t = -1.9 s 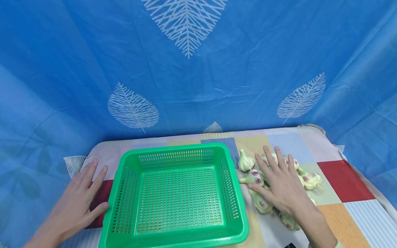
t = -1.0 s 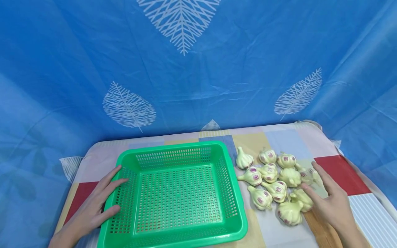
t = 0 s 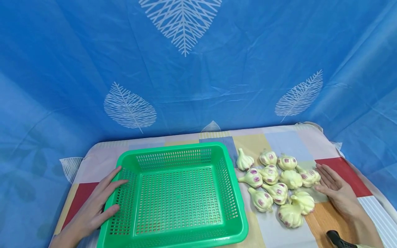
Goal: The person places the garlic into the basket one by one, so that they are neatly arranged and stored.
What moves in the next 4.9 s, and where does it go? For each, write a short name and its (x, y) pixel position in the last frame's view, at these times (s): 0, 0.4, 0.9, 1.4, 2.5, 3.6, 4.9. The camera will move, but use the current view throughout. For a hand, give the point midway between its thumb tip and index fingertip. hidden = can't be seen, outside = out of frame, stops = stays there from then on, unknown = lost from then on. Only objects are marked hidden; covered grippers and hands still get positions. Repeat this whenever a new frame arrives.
garlic bulb: (309, 178) (309, 176) (306, 175) (318, 175) (236, 159) (152, 186) (144, 182)
right hand: (322, 174) (309, 173) (305, 174) (319, 172) (235, 160) (151, 191) (151, 171)

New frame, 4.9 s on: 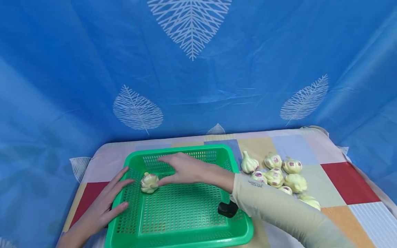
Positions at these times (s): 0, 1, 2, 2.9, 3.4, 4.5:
garlic bulb: (310, 203) hidden (309, 205) (315, 204) (323, 191) (271, 151)
right hand: (158, 172) (260, 166) (315, 201) (317, 200) (326, 188) (274, 150)

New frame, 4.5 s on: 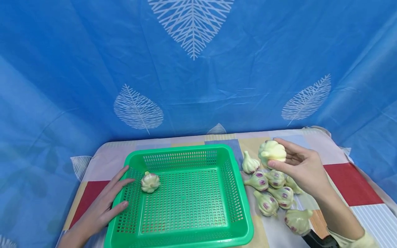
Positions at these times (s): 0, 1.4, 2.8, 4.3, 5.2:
garlic bulb: (272, 152) (175, 163) (164, 178) (167, 178) (167, 178)
right hand: (275, 151) (172, 166) (162, 180) (236, 170) (311, 210)

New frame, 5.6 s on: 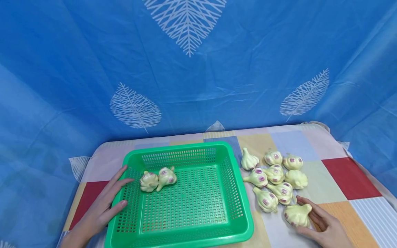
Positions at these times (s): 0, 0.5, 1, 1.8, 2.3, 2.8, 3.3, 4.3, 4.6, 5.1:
garlic bulb: (297, 215) (296, 212) (310, 203) (263, 170) (226, 160) (193, 159) (184, 172) (182, 173) (182, 172) (186, 170)
right hand: (299, 211) (297, 212) (311, 203) (265, 171) (225, 163) (190, 165) (183, 180) (181, 178) (178, 174) (189, 165)

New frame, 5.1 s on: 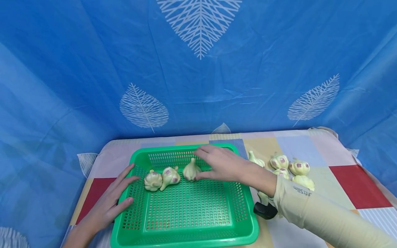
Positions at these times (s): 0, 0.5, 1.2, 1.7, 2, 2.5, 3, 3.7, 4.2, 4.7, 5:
garlic bulb: (304, 183) (304, 183) (304, 183) (304, 183) (302, 184) (300, 182) (305, 184) (295, 168) (260, 155) (228, 157) (215, 159)
right hand: (196, 166) (230, 161) (317, 177) (319, 189) (312, 184) (305, 182) (309, 183) (301, 168) (266, 155) (231, 156) (217, 160)

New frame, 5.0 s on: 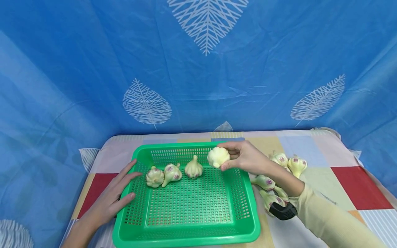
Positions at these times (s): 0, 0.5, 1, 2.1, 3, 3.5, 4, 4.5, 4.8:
garlic bulb: (218, 157) (213, 169) stops
right hand: (219, 158) (213, 170) (215, 173) (211, 161) (283, 163) (316, 179) (312, 166) (297, 162) (298, 163)

